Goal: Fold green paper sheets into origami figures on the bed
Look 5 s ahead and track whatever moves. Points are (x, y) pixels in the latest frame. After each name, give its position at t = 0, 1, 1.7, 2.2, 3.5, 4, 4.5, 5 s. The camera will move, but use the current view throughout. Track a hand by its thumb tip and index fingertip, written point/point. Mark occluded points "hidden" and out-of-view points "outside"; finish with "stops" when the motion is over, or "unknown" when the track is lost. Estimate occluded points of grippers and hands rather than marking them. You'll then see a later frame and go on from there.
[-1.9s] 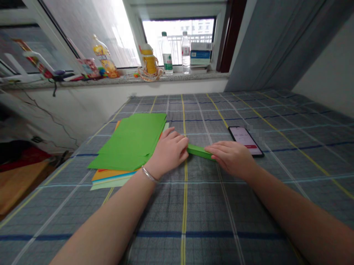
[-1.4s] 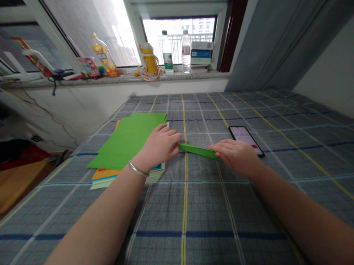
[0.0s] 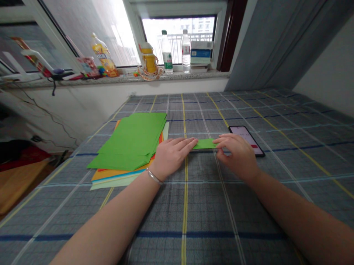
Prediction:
folded green paper sheet: (204, 144) (201, 158) (200, 158) (204, 148) (208, 156) (207, 156) (204, 152) (203, 146)
left hand: (191, 149)/(198, 142) (193, 158)/(189, 148) (184, 152)/(178, 137) (187, 144)/(187, 143) (199, 166)/(200, 166) (195, 158)/(190, 159) (189, 152)/(188, 149) (191, 151)/(191, 146)
right hand: (221, 149)/(217, 150) (213, 155)/(213, 151) (215, 159)/(215, 139) (220, 143)/(222, 142) (225, 154)/(220, 151) (224, 154)/(227, 156) (218, 161)/(205, 158) (217, 169)/(199, 164)

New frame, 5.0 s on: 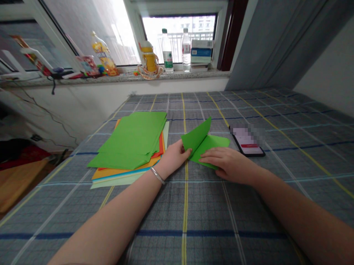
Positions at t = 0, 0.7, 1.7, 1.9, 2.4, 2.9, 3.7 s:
left hand: (191, 150)/(191, 145) (194, 152)/(196, 146) (194, 156)/(191, 154) (195, 158)/(190, 153) (191, 160)/(192, 154) (194, 155)/(191, 152) (194, 156)/(184, 135)
right hand: (217, 168)/(199, 163) (210, 162)/(206, 159) (209, 150)/(213, 151) (209, 150)/(213, 151) (209, 150)/(214, 151) (210, 150)/(214, 150) (210, 150)/(209, 150)

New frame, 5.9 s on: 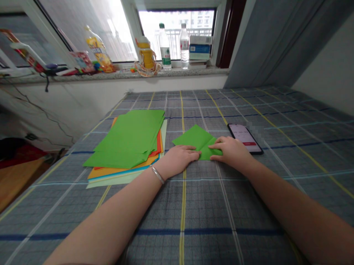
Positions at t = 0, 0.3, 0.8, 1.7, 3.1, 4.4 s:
left hand: (195, 160)/(198, 161) (196, 160)/(197, 161) (193, 159)/(198, 160) (202, 161)/(201, 157) (201, 159)/(198, 158) (193, 153)/(187, 155)
right hand: (211, 157)/(210, 147) (215, 157)/(213, 149) (222, 157)/(216, 151) (218, 161)/(215, 155) (209, 156)/(209, 158) (226, 151)/(226, 152)

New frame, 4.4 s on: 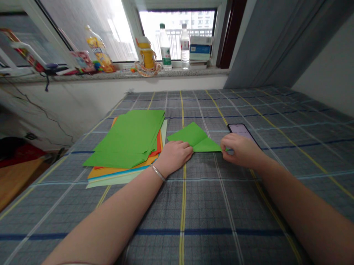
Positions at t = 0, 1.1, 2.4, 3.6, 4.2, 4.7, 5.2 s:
folded green paper sheet: (196, 139) (194, 139) (199, 139) (197, 141) (194, 129) (198, 133) (203, 143)
left hand: (193, 153)/(187, 155) (194, 154)/(192, 153) (180, 147)/(179, 147) (192, 153)/(195, 148) (183, 134)/(187, 131) (190, 136)/(194, 133) (193, 147)/(187, 137)
right hand: (226, 151)/(226, 152) (207, 155)/(207, 158) (219, 152)/(219, 154) (221, 154)/(220, 156) (212, 147)/(216, 130) (214, 142)/(213, 143) (220, 144)/(221, 137)

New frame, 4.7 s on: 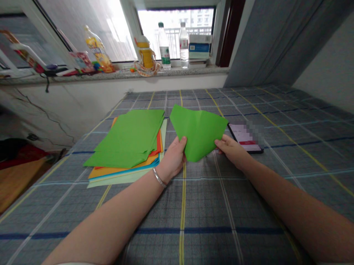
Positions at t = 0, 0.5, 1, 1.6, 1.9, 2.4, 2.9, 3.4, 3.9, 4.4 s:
folded green paper sheet: (197, 132) (202, 142) (203, 151) stops
left hand: (189, 135)/(193, 132) (192, 146)/(186, 137) unknown
right hand: (214, 141)/(212, 142) (219, 143)/(221, 136) (218, 151)/(213, 141) (217, 151)/(213, 146) (217, 152)/(213, 146) (217, 152)/(214, 146) (217, 152)/(213, 146) (217, 152)/(213, 146) (224, 152)/(214, 148) (227, 155)/(217, 154)

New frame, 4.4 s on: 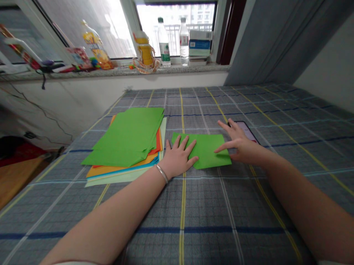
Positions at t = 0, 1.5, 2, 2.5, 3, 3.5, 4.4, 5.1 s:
left hand: (198, 158)/(197, 142) (200, 165)/(198, 142) (199, 168)/(198, 142) (201, 166)/(199, 142) (199, 165)/(198, 145) (200, 167)/(198, 145) (200, 168)/(200, 146) (200, 163)/(199, 148)
right hand: (228, 154)/(218, 153) (207, 150)/(209, 149) (207, 150)/(207, 143) (206, 151)/(202, 148) stops

